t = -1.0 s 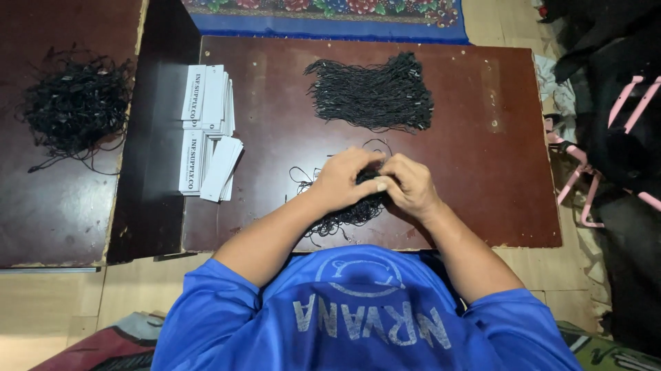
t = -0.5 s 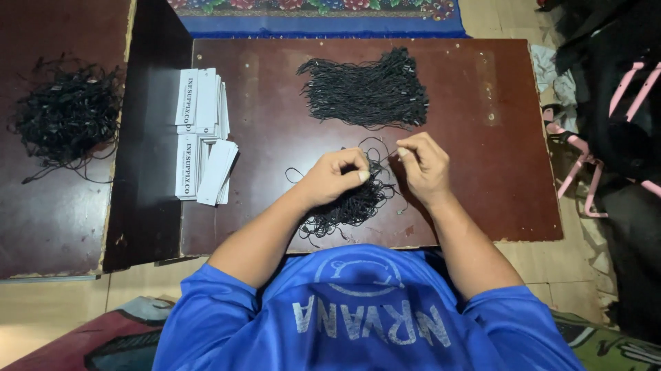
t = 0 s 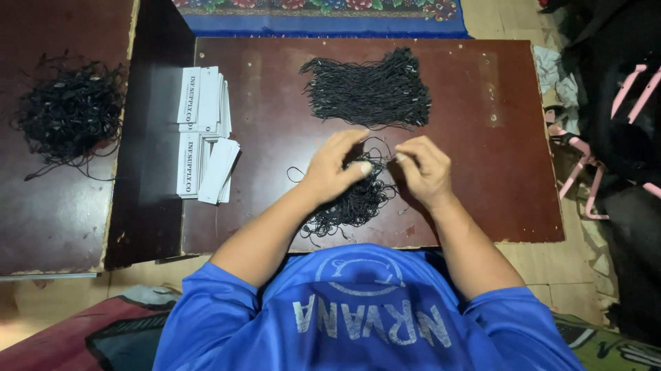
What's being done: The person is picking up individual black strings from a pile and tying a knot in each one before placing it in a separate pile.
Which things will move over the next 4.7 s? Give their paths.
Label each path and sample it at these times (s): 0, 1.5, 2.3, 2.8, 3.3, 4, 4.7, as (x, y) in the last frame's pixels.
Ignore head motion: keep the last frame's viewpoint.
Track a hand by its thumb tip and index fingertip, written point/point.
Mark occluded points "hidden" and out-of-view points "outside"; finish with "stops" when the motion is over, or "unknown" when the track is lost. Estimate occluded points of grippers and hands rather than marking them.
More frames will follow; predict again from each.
black string: (384, 162) (397, 132) (372, 138) (370, 138) (373, 138) (374, 135) (374, 129)
left hand: (371, 165)/(368, 133) (350, 142)/(357, 144) (324, 137)/(321, 134) (324, 140)/(321, 136) (320, 133)/(320, 131) (327, 138)/(329, 135) (350, 150)/(357, 139)
right hand: (399, 152)/(396, 149) (445, 128)/(445, 126) (424, 138)/(418, 130) (413, 137)/(405, 130) (430, 135)/(423, 129) (422, 142)/(417, 135) (407, 147)/(399, 137)

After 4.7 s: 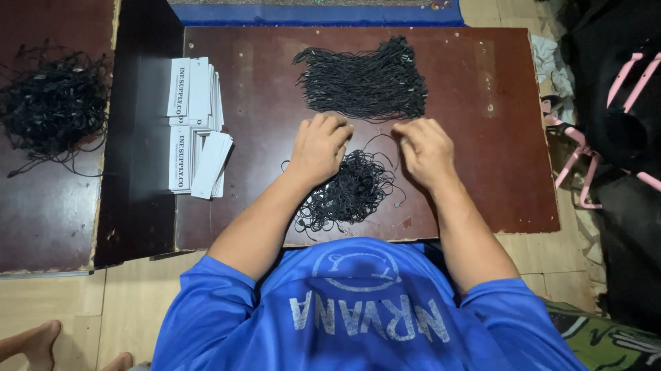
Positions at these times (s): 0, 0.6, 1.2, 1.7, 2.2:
left hand: (345, 142)/(352, 131) (374, 185)/(367, 160) (376, 184)/(370, 166) (364, 173)/(369, 177) (367, 213)/(378, 157)
right hand: (403, 138)/(395, 128) (378, 178)/(386, 172) (390, 152)/(392, 149) (402, 140)/(400, 134) (410, 137)/(404, 128)

